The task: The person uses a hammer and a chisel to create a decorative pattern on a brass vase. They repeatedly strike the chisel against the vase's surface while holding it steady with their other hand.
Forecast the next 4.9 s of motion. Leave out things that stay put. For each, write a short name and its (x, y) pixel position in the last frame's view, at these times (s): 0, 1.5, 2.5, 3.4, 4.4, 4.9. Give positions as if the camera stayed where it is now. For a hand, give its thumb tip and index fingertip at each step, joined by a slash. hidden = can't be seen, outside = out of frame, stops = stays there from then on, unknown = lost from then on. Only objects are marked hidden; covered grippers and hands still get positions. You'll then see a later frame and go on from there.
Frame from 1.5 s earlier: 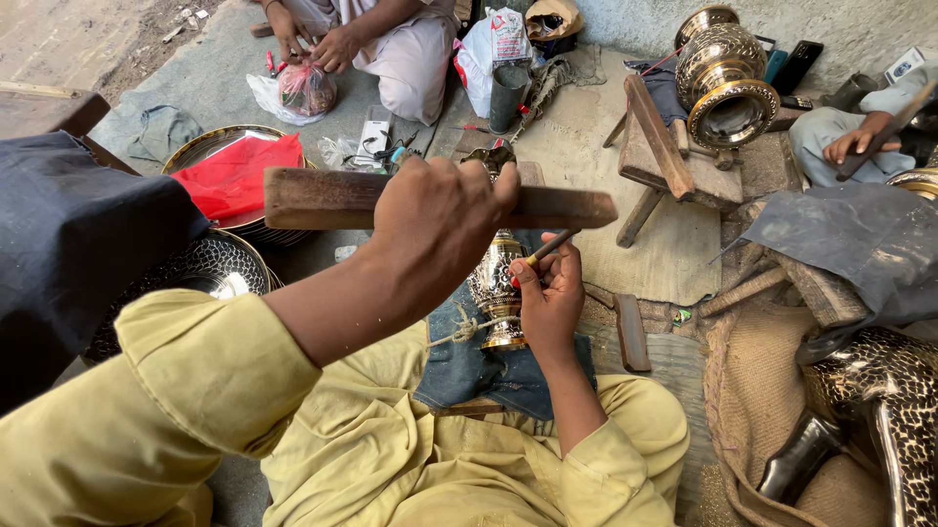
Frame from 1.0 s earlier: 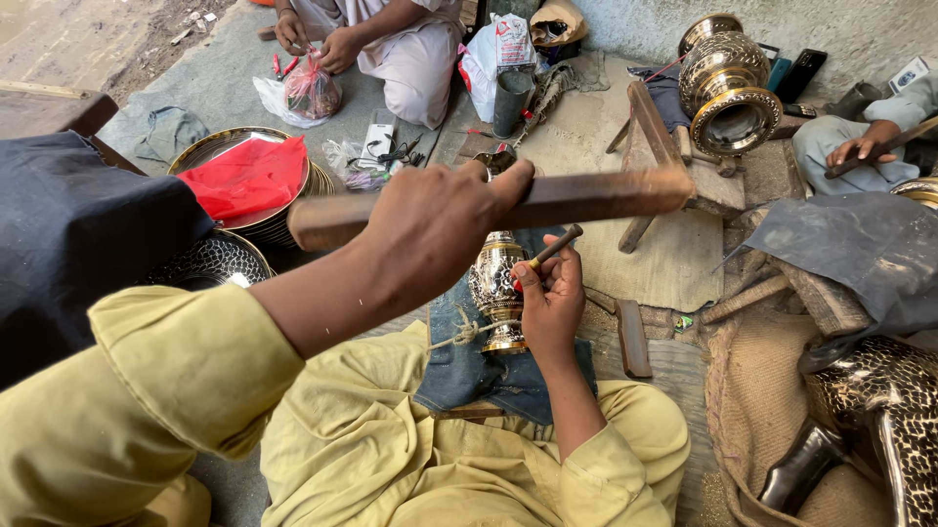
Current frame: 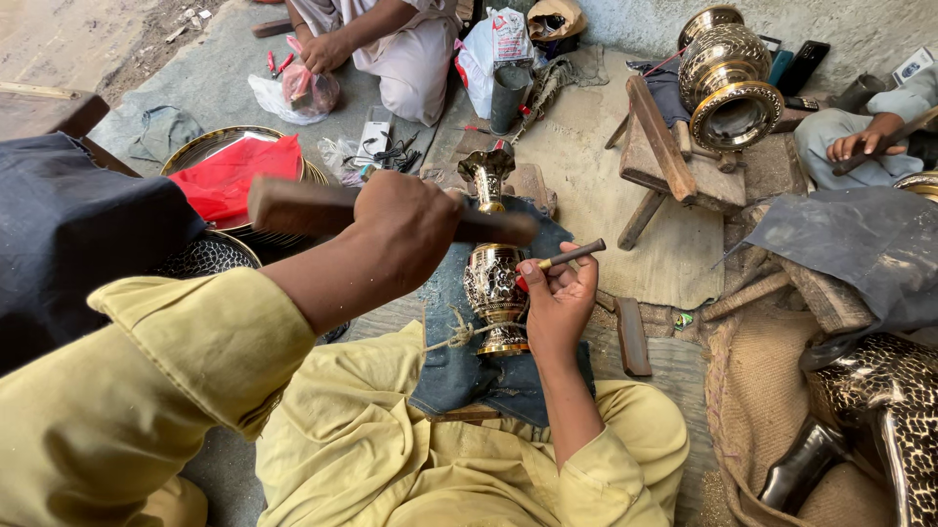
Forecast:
wooden mallet stick: (393, 215) (496, 161) (490, 174) (550, 197) (387, 328) (367, 328)
metal chisel with red tip: (561, 259) (558, 253) (559, 252) (561, 256) (498, 221) (469, 230)
left hand: (436, 226)/(435, 220) (542, 188)/(539, 175) (530, 190)/(527, 174) (557, 202)/(588, 156) (395, 368)/(384, 313) (366, 344)/(379, 284)
right hand: (529, 262)/(561, 244) (530, 257)/(555, 239) (532, 257)/(556, 235) (526, 260)/(550, 253) (492, 251)/(487, 217) (480, 262)/(460, 237)

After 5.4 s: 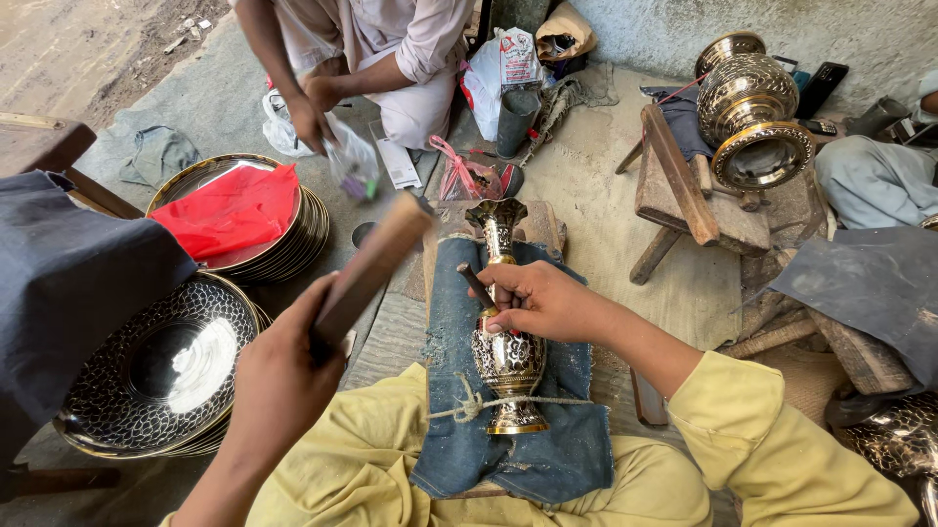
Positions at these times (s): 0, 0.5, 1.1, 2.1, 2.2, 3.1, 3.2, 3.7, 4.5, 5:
wooden mallet stick: (334, 322) (339, 335) (344, 357) (343, 387) (359, 384) (347, 346) (320, 329) (362, 281) (363, 308) (353, 332)
metal chisel with red tip: (479, 293) (476, 295) (474, 298) (467, 311) (466, 311) (509, 288) (509, 289) (508, 290) (505, 295) (500, 292)
left hand: (344, 345)/(335, 279) (342, 364)/(345, 287) (347, 376)/(345, 296) (372, 406)/(344, 346) (372, 397)/(345, 341) (349, 342)/(392, 300) (340, 328)/(383, 282) (357, 307)/(375, 239) (361, 332)/(370, 261) (354, 346)/(366, 276)
right hand: (487, 331)/(480, 297) (487, 333)/(473, 302) (493, 334)/(470, 308) (491, 341)/(460, 314) (489, 341)/(459, 310) (505, 322)/(500, 278) (504, 323)/(499, 278) (504, 325)/(496, 281) (504, 330)/(491, 288) (502, 333)/(487, 294)

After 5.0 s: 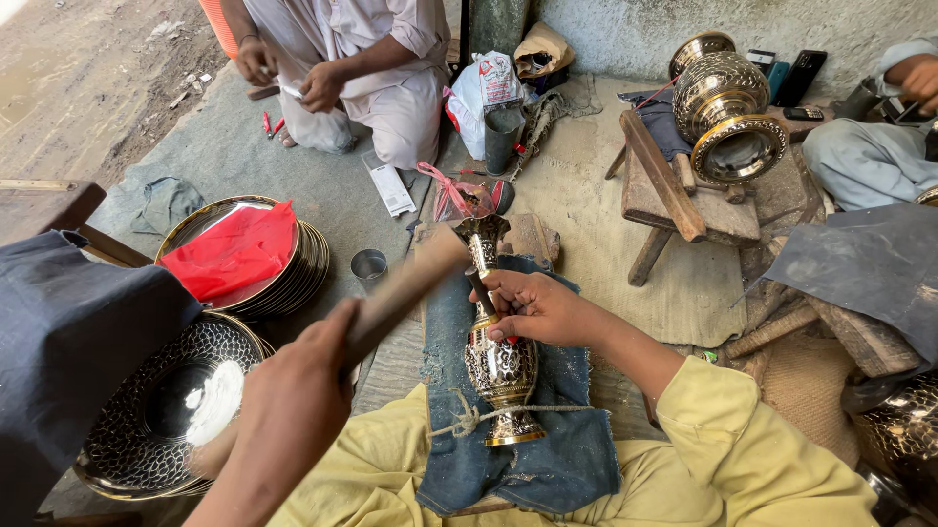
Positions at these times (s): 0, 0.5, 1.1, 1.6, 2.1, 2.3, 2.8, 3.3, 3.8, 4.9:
wooden mallet stick: (340, 348) (351, 346) (345, 383) (334, 337) (334, 362) (309, 335) (337, 291) (370, 293) (344, 316) (372, 318)
metal chisel with red tip: (484, 299) (482, 299) (474, 300) (471, 298) (522, 294) (519, 296) (516, 297) (513, 299) (511, 303) (505, 304)
left hand: (342, 362)/(349, 293) (356, 365)/(348, 296) (350, 388)/(358, 332) (347, 365)/(343, 309) (346, 353)/(381, 316) (353, 318)/(370, 310) (362, 286)/(388, 242) (355, 306)/(384, 247) (367, 314)/(389, 251) (367, 335)/(381, 267)
right hand: (489, 338)/(472, 301) (490, 337)/(471, 303) (490, 338)/(462, 304) (487, 336)/(465, 298) (507, 325)/(509, 287) (506, 324)/(508, 286) (502, 326)/(503, 290) (504, 330)/(501, 297) (504, 334)/(500, 304) (503, 337)/(492, 305)

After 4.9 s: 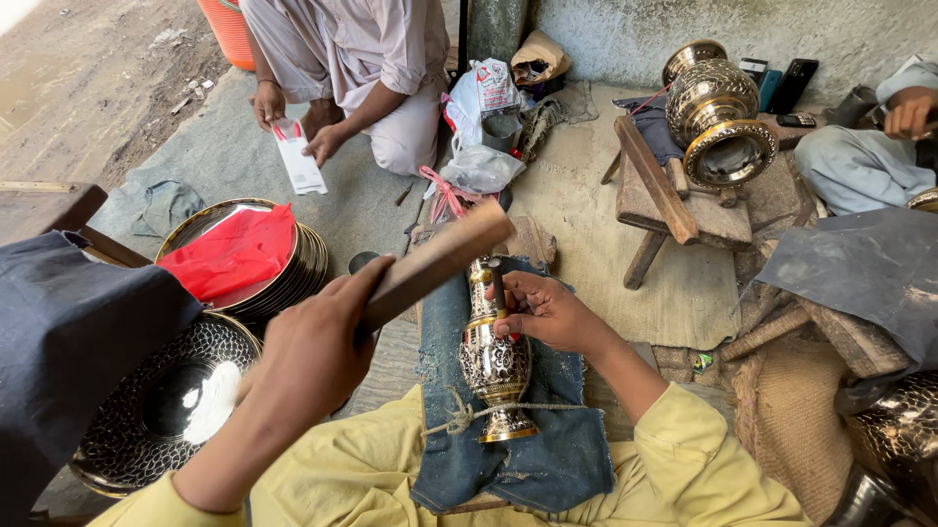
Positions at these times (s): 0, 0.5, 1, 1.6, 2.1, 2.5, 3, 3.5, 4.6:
wooden mallet stick: (374, 305) (350, 301) (352, 309) (454, 343) (422, 333) (407, 318) (356, 331) (363, 289) (366, 317)
metal chisel with red tip: (500, 297) (490, 297) (489, 296) (552, 263) (558, 278) (558, 286) (529, 294) (527, 296) (523, 302)
left hand: (368, 320)/(382, 256) (361, 338)/(352, 273) (361, 315)/(376, 257) (479, 358)/(461, 319) (450, 365)/(426, 315) (394, 344)/(406, 280) (368, 326)/(407, 294) (352, 299)/(390, 244) (354, 339)/(384, 268)
right hand: (498, 329)/(488, 298) (493, 332)/(476, 296) (493, 331)/(479, 295) (529, 267)/(543, 252) (536, 295)/(548, 269) (529, 312)/(546, 278) (513, 322)/(520, 277) (512, 323)/(519, 280) (515, 332)/(515, 296)

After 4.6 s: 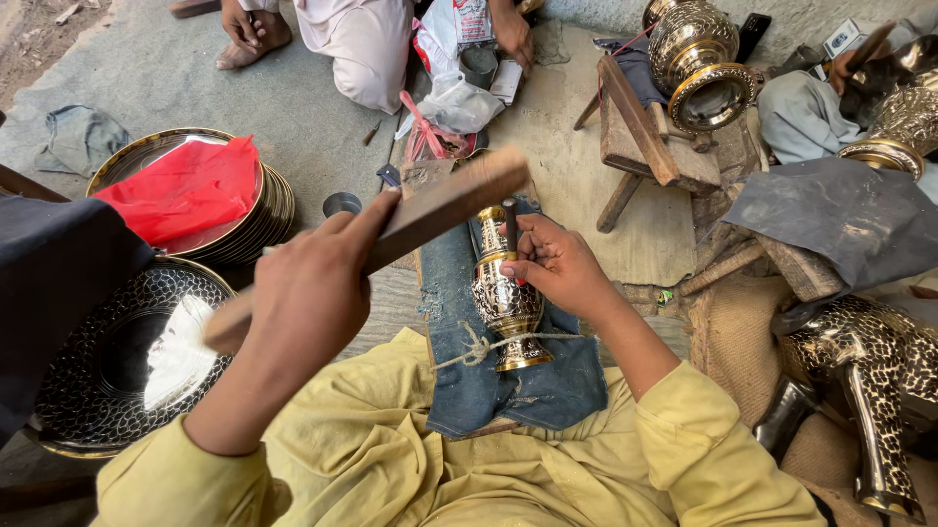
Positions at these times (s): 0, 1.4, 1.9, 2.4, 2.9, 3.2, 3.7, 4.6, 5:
wooden mallet stick: (366, 246) (353, 213) (363, 275) (397, 205) (483, 199) (412, 201) (476, 191) (394, 215) (430, 192)
metal chisel with red tip: (513, 239) (494, 234) (547, 244) (557, 253) (556, 250) (554, 248) (550, 248) (540, 248) (538, 241)
left hand: (353, 270)/(386, 194) (369, 259)/(339, 184) (362, 278)/(398, 226) (444, 202)/(476, 154) (485, 205)/(509, 164) (473, 204)/(492, 154) (459, 202)/(496, 148) (435, 215)/(456, 174) (416, 199)/(466, 132)
right hand: (505, 268)/(504, 232) (494, 265)/(482, 223) (518, 264)/(537, 234) (523, 268)/(553, 242) (524, 263)/(551, 237) (523, 261)/(549, 235) (520, 265)/(542, 237) (516, 266)/(533, 236) (514, 265)/(527, 229)

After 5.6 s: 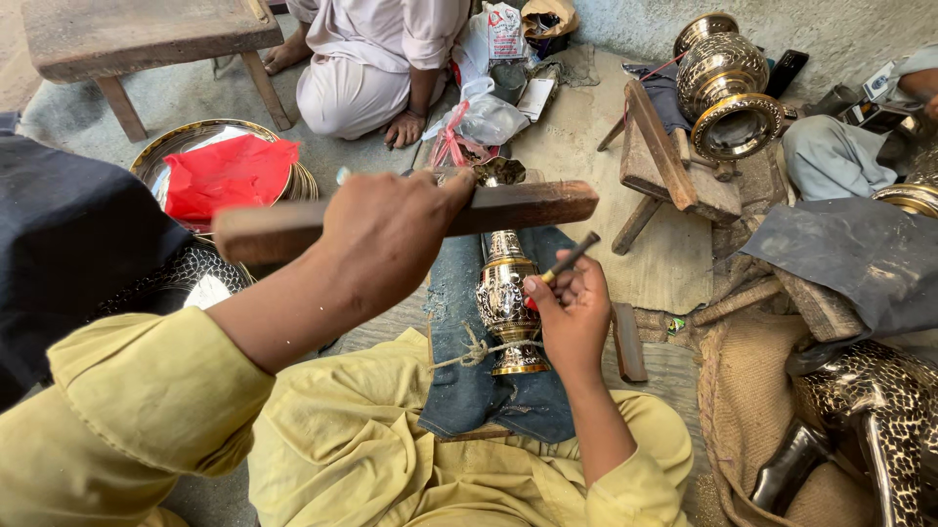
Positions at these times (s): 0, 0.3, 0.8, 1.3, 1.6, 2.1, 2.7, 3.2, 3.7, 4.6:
wooden mallet stick: (406, 217) (399, 241) (432, 228) (483, 240) (410, 239) (483, 244) (475, 241) (456, 210) (517, 186) (529, 378)
metal chisel with red tip: (564, 265) (565, 279) (557, 281) (557, 283) (557, 280) (552, 281) (553, 276) (557, 266) (556, 259) (580, 280)
left hand: (427, 219)/(452, 191) (442, 245)/(443, 229) (488, 249)/(520, 189) (493, 255)/(525, 198) (473, 249)/(507, 188) (486, 249)/(526, 192) (474, 247)/(528, 186) (465, 220)/(516, 162) (496, 192)/(545, 142) (524, 380)/(541, 361)
right hand: (529, 278)/(554, 255) (530, 288)/(562, 267) (526, 285)/(558, 272) (528, 285)/(556, 274) (526, 285)/(553, 272) (527, 285)/(551, 268) (526, 282)/(551, 258) (526, 278)/(552, 248) (524, 271)/(549, 247) (555, 281)/(577, 270)

